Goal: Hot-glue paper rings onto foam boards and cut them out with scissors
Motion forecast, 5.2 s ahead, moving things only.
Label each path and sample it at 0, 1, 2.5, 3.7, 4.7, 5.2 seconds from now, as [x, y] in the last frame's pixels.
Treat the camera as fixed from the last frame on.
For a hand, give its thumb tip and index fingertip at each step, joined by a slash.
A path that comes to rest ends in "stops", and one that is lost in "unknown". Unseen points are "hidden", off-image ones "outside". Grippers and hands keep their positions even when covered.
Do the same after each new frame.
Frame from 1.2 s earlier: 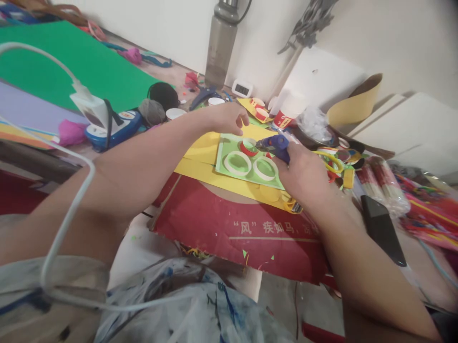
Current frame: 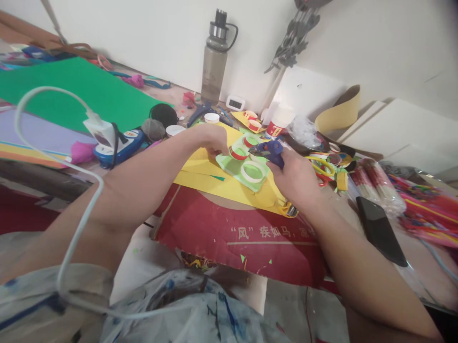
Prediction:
blue hot glue gun: [270, 150] [265, 150] [262, 153] [258, 153] [256, 152] [260, 153]
left hand: [228, 158]/[223, 158] [240, 157]/[242, 147] [239, 161]/[239, 151] stops
right hand: [270, 162]/[271, 159] [263, 162]/[261, 157] [259, 162]/[259, 159] [256, 161]/[257, 157] [254, 160]/[255, 156] [259, 160]/[260, 160]

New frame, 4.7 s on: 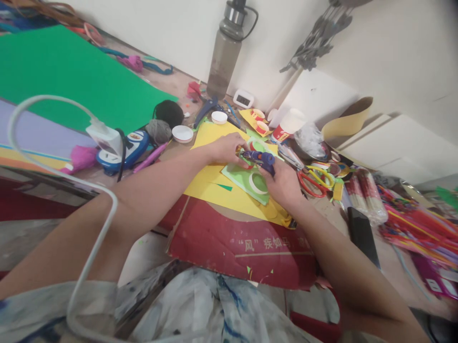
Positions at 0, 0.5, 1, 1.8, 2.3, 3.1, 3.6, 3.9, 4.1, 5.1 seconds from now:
blue hot glue gun: [263, 159] [268, 161] [263, 160] [277, 163] [277, 162] [276, 163] [273, 162] [271, 164] [271, 164] [267, 164]
right hand: [261, 168]/[261, 163] [266, 169]/[266, 167] [261, 169]/[262, 164] [272, 172]/[272, 168] [272, 171]/[271, 167] [273, 173]/[272, 167] [271, 174]/[271, 170] [267, 175]/[268, 173] [265, 176]/[268, 174] [264, 176]/[265, 175]

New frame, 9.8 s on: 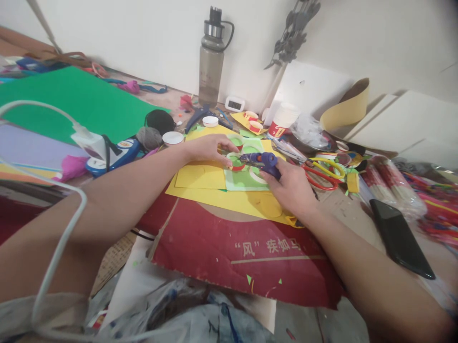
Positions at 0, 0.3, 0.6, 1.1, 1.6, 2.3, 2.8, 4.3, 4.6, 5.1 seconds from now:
blue hot glue gun: [265, 161] [264, 161] [264, 162] [264, 161] [263, 157] [258, 155] stops
left hand: [232, 166]/[237, 154] [233, 156]/[237, 154] [230, 158]/[237, 154] stops
right hand: [261, 172]/[264, 170] [261, 172]/[264, 171] [260, 172]/[263, 170] [260, 171]/[260, 166] [259, 170]/[260, 163] [253, 167]/[254, 161] stops

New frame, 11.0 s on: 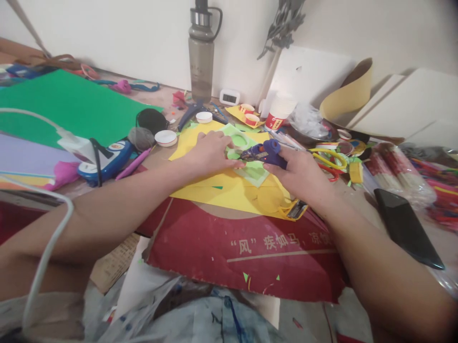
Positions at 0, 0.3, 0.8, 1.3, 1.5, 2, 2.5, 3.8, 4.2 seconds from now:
blue hot glue gun: [267, 152] [266, 152] [267, 151] [270, 153] [271, 154] [276, 153] [275, 153] [274, 155] [269, 156]
red and white paper ring: [235, 157] [236, 159] [241, 168] [243, 170] [243, 170] [244, 170] [244, 170] [243, 165] [245, 165]
left hand: [242, 164]/[233, 152] [227, 167]/[237, 145] [230, 169]/[231, 144] [239, 166]/[242, 159] [239, 168]/[242, 159] [241, 168]/[241, 162] [243, 169]/[243, 161] [251, 178]/[245, 165] [252, 176]/[247, 163]
right hand: [265, 165]/[266, 163] [265, 165]/[266, 163] [269, 164]/[268, 163] [270, 166]/[270, 165] [272, 167]/[274, 168] [277, 166]/[280, 170] [275, 166]/[277, 167] stops

